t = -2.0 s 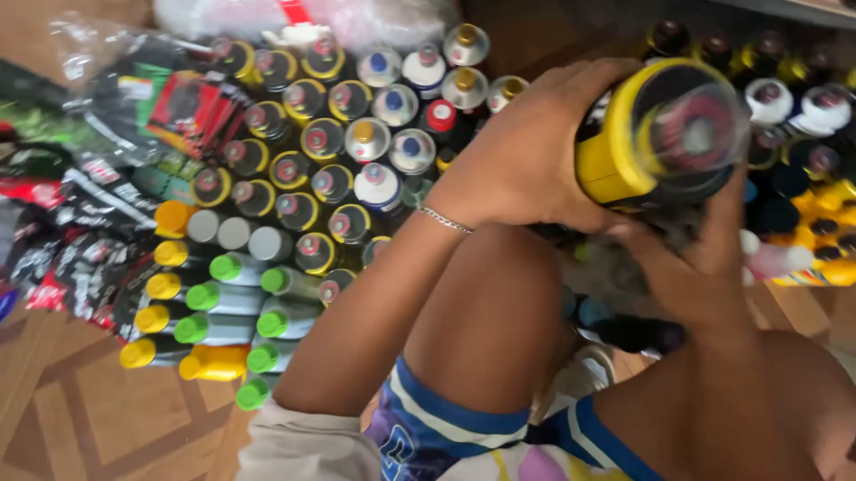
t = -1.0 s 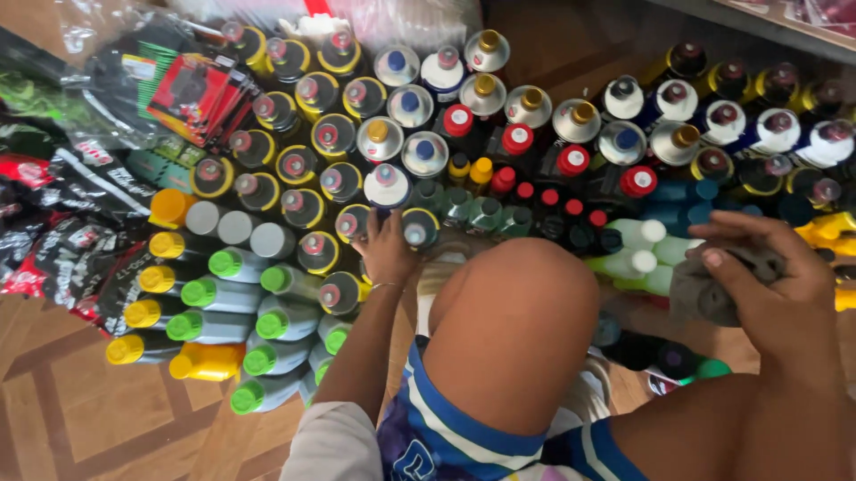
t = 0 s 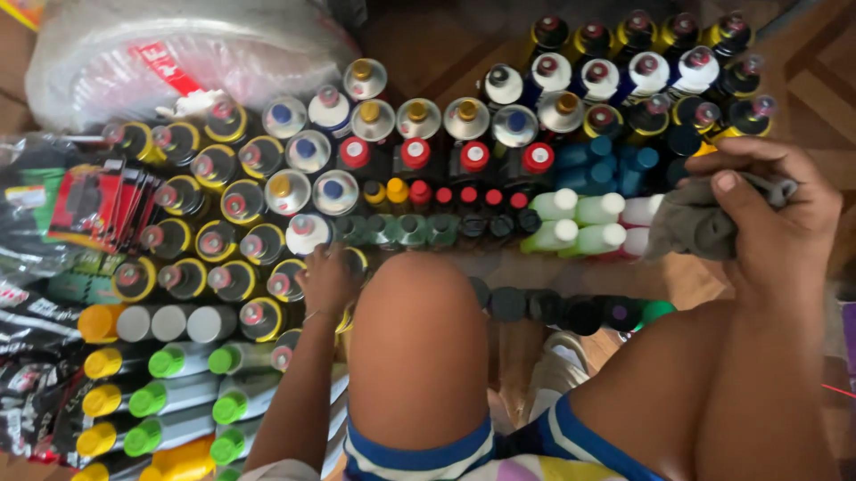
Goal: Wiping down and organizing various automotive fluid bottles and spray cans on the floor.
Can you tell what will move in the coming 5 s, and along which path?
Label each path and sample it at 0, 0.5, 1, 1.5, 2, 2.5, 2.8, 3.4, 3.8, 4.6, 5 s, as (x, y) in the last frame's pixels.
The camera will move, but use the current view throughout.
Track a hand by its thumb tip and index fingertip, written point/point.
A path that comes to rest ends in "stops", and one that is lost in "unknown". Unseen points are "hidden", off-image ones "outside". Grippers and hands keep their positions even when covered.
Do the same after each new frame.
gray wiping cloth: (702, 218) (689, 228) (593, 238) (594, 249) (598, 272) (549, 287) (511, 274) (565, 240) (614, 211) (714, 332) (605, 189)
blue and white oil bottle: (309, 235) (309, 235) (302, 220) (487, 281) (523, 380) (490, 364) (434, 338) (440, 340) (519, 226) (553, 283) (538, 271)
left hand: (355, 276)/(345, 247) (343, 243)/(299, 207) (324, 236)/(288, 187) (268, 280)/(297, 149) (511, 331)/(524, 248) (461, 298)/(495, 210) (287, 233)/(387, 176) (309, 241)/(406, 180) (443, 289)/(451, 177) (490, 275)/(544, 227) (486, 269)/(534, 246)
right hand: (712, 179)/(725, 148) (710, 189)/(720, 159) (591, 208)/(588, 182) (649, 215)/(623, 184) (579, 289)/(589, 248) (510, 403)/(494, 285) (560, 406)/(538, 298) (571, 362)/(575, 210) (527, 345)/(599, 218) (713, 293)/(724, 255) (545, 339)/(572, 313)

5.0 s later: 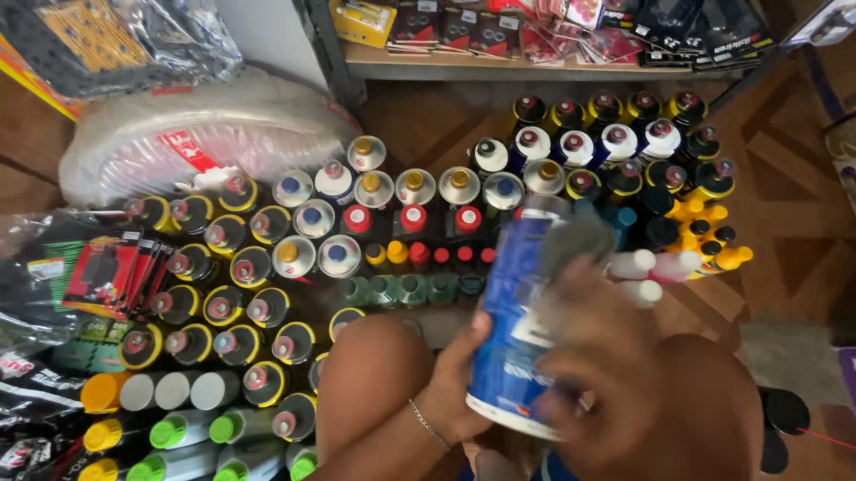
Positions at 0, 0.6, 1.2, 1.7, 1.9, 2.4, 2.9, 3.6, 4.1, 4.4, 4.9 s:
gray wiping cloth: (578, 251) (616, 260) (531, 383) (597, 286) (528, 417) (518, 426) (522, 403) (595, 311) (539, 362) (613, 333) (626, 296)
blue and white oil bottle: (528, 321) (546, 343) (537, 344) (524, 348) (521, 340) (529, 337) (535, 326) (521, 321) (510, 316) (520, 334) (525, 327)
left hand: (484, 320)/(523, 299) (495, 344)/(539, 291) (474, 347)/(533, 334) (456, 326)/(560, 340) (451, 322)/(532, 327) (465, 332)/(520, 337) (494, 344)/(501, 278) (499, 343)/(484, 258) (501, 347)/(469, 259) (512, 357)/(485, 275) (521, 349)/(490, 268)
right hand: (541, 375)/(562, 351) (623, 377)/(613, 353) (623, 344)/(633, 308) (598, 357)/(598, 302) (580, 461)/(530, 458) (560, 461)/(518, 452) (529, 437)/(508, 424) (607, 352)/(598, 320) (536, 361)/(540, 351) (577, 306)/(587, 304) (585, 281)/(594, 282)

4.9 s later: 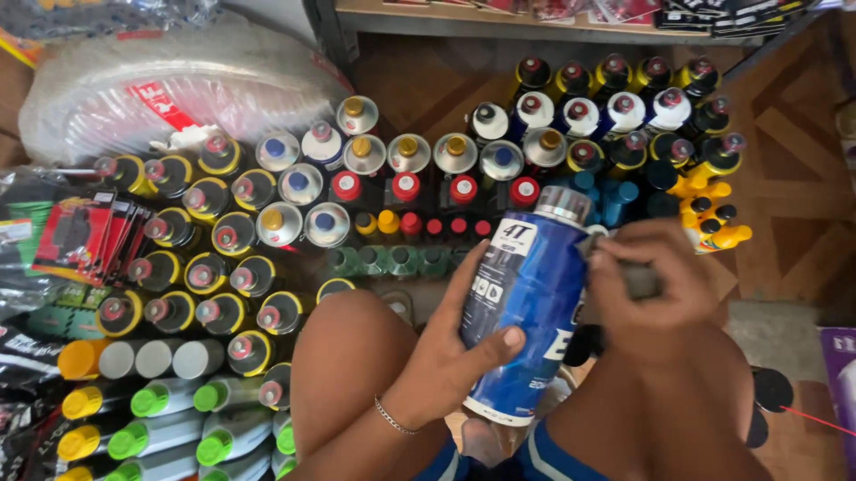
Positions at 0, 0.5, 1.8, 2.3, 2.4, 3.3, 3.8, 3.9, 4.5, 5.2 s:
gray wiping cloth: (635, 278) (634, 282) (640, 291) (641, 303) (641, 306) (510, 404) (577, 385) (512, 385) (500, 407) (498, 411)
blue and white oil bottle: (524, 310) (521, 313) (510, 338) (496, 320) (510, 336) (486, 310) (485, 322) (477, 308) (482, 302) (486, 307)
left hand: (520, 336)/(488, 244) (505, 329)/(485, 251) (443, 340)/(488, 237) (447, 329)/(472, 229) (462, 347)/(484, 233) (463, 326)/(453, 229) (465, 338)/(454, 234) (459, 327)/(446, 229) (468, 325)/(446, 227) (472, 337)/(453, 229)
right hand: (591, 260)/(601, 262) (593, 253)/(607, 256) (604, 284)/(611, 272) (540, 460)/(542, 439) (585, 331)/(581, 292) (555, 337)/(558, 332) (538, 356)/(543, 348) (520, 403)/(523, 396) (494, 435)/(483, 434) (479, 437)/(466, 445)

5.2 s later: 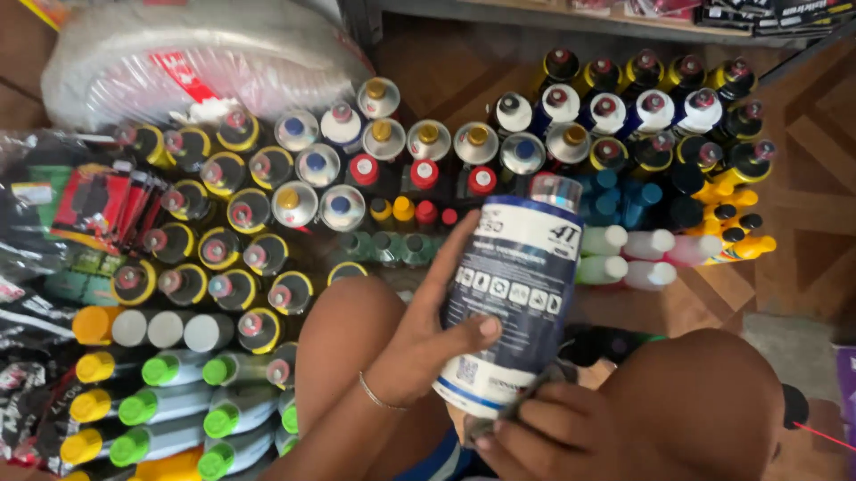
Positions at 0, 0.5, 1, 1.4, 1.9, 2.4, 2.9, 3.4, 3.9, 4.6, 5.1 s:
gray wiping cloth: (515, 408) (562, 380) (611, 351) (632, 292) (545, 342) (632, 393) (594, 394) (565, 394) (551, 380) (536, 364) (519, 334)
blue and white oil bottle: (511, 301) (509, 306) (518, 317) (520, 317) (506, 295) (529, 364) (538, 348) (529, 309) (550, 326) (292, 179) (306, 219)
left hand: (496, 331)/(479, 219) (497, 327)/(478, 223) (505, 337)/(495, 228) (513, 345)/(499, 228) (484, 310)/(468, 214) (422, 370)/(527, 251) (499, 312)/(513, 237) (515, 296)/(488, 204) (547, 309)/(515, 226) (313, 224)/(228, 157) (326, 238)/(264, 206)
right hand: (494, 432)/(481, 439) (520, 377)/(519, 377) (571, 311)/(577, 304) (599, 263)/(599, 254) (524, 389)/(519, 378) (624, 378)/(644, 362) (570, 394)/(576, 377) (634, 337)/(644, 327) (595, 406)/(580, 380) (552, 364)/(544, 349) (528, 363)/(514, 351)

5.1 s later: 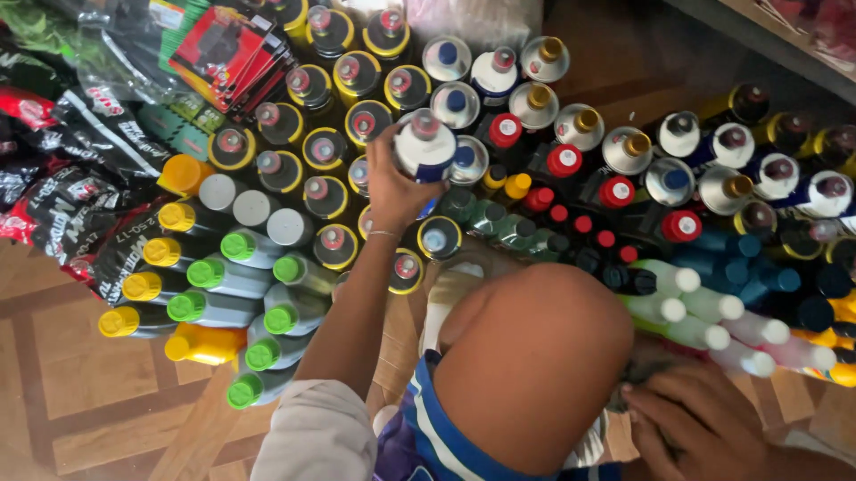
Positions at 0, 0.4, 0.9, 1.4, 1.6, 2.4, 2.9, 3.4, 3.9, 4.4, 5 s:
gray wiping cloth: (642, 374) (652, 376) (672, 373) hidden hidden hidden (636, 277) hidden hidden hidden hidden
blue and white oil bottle: (424, 154) (420, 174) (417, 185) (395, 205) stops
red and black can with gold cap: (419, 134) (419, 134) (419, 134) (419, 134) (419, 134) (419, 134) (419, 134) (419, 134) (419, 134) (399, 139) (404, 126)
left hand: (444, 184)/(399, 125) (441, 200)/(395, 153) (422, 202)/(407, 166) (413, 221)/(408, 202) (384, 255)/(381, 242) (286, 420)/(284, 394) outside outside (135, 354)/(135, 338) (275, 339)/(269, 306) (270, 442)/(261, 401)
right hand: (637, 406)/(634, 391) (660, 389)/(662, 373) (678, 375)/(679, 354) (551, 338)/(527, 290) (539, 349)/(530, 295) (577, 289)/(566, 239) (609, 308)/(588, 241) (521, 316)/(490, 275) (505, 308)/(493, 265) (400, 147)/(402, 106) (398, 126)/(412, 95)

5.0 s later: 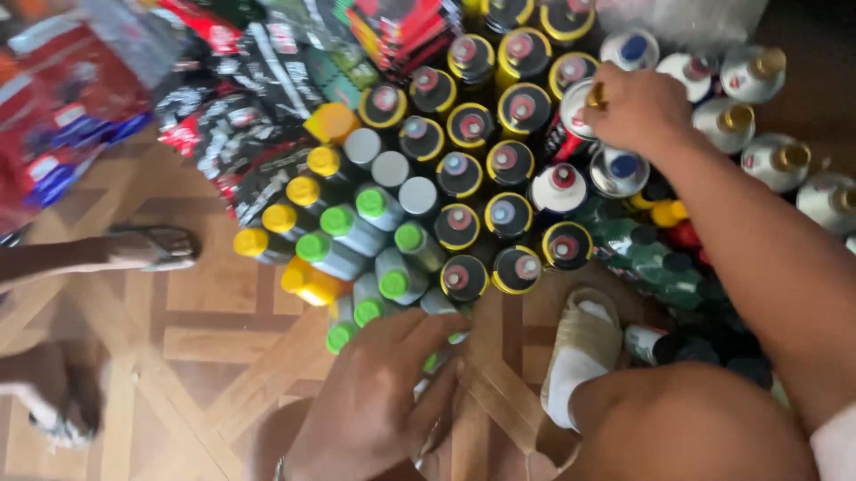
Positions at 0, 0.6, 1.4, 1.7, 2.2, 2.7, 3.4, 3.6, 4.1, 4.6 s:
gray wiping cloth: hidden hidden outside (517, 440) outside (535, 406) outside (556, 419) outside outside
red and black can with gold cap: (578, 118) (643, 410) (487, 371) (522, 406) (551, 470) (434, 346) (425, 342) (421, 337) (445, 329) (430, 417)
left hand: (457, 368)/(460, 325) outside/(683, 467) outside/(422, 404) outside/(440, 395) outside/(470, 453) (428, 457)/(289, 395) (403, 431)/(266, 405) (417, 462)/(261, 363) (457, 474)/(329, 329) outside/(420, 361)
right hand: (580, 114)/(603, 86) outside outside (501, 445)/(486, 447) outside (517, 383)/(515, 371) outside (555, 425)/(543, 423) outside outside

